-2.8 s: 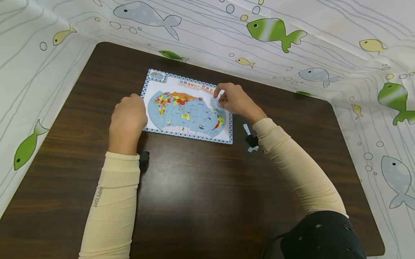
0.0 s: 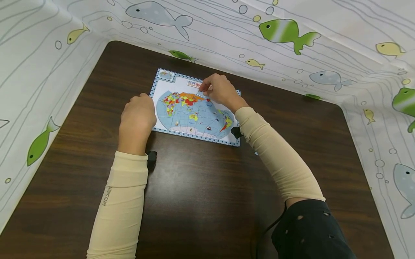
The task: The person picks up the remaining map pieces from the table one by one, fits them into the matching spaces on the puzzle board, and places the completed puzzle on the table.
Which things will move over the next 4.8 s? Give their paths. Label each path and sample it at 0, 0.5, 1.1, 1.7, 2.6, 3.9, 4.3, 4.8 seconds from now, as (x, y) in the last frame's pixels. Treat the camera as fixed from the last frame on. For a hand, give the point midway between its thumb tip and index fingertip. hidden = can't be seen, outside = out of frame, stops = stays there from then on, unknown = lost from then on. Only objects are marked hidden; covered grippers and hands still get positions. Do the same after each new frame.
right hand: (199, 91) (199, 91) (198, 93) (201, 92) (201, 92) (218, 96) (225, 98) (237, 108)

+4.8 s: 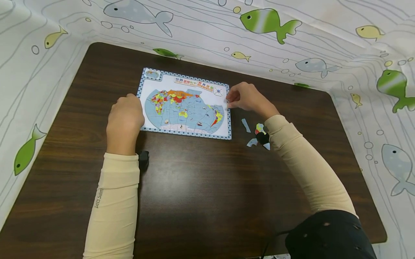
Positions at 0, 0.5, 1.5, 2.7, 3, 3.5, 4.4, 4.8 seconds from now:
long narrow light-blue puzzle piece: (246, 125) (246, 125) (247, 124) (237, 111) (232, 107) (218, 100) (194, 90) (183, 84)
right hand: (225, 103) (240, 116) (243, 123) (235, 109) (230, 105) (216, 97) (191, 86) (181, 82)

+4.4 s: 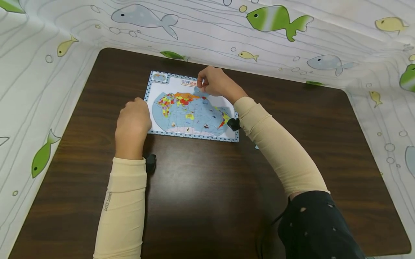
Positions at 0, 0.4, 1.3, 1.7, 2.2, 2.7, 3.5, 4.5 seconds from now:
long narrow light-blue puzzle piece: (200, 92) (189, 86) (183, 88) (183, 90) (183, 90) (184, 91) stops
right hand: (198, 88) (187, 84) (180, 85) (180, 87) (179, 87) (180, 87) (202, 86) (231, 88)

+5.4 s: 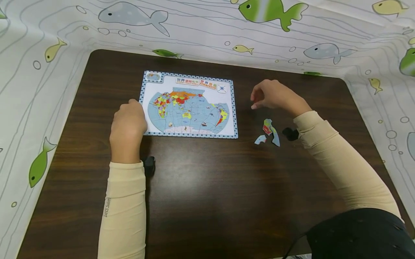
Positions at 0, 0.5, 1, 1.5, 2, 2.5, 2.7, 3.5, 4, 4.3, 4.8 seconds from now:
red, green and blue North America puzzle piece: (268, 127) (267, 126) (268, 124) (264, 117) (259, 112) (252, 108) (248, 106) (234, 100) (225, 97) (218, 96) (210, 96)
right hand: (250, 105) (263, 122) (264, 124) (260, 117) (256, 108) (250, 103) (247, 102) (232, 94) (222, 91) (215, 90) (206, 90)

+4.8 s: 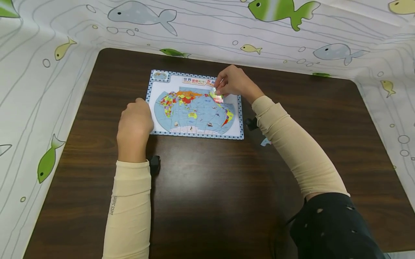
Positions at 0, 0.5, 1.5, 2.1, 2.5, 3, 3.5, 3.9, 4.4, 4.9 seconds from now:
right hand: (213, 90) (212, 91) (212, 92) (213, 92) (215, 91) (225, 91) (242, 100) (254, 109) (267, 123) (275, 131)

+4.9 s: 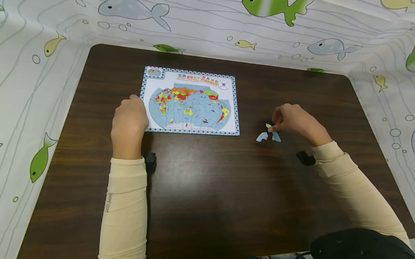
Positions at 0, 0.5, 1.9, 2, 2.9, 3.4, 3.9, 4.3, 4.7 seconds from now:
curved blue and yellow-green puzzle piece: (274, 132) (274, 132) (268, 117) (267, 117) (247, 103) (232, 95) (222, 90) (220, 90) (219, 92)
right hand: (270, 127) (272, 132) (267, 118) (266, 117) (247, 103) (232, 94) (220, 89) (219, 89) (217, 91)

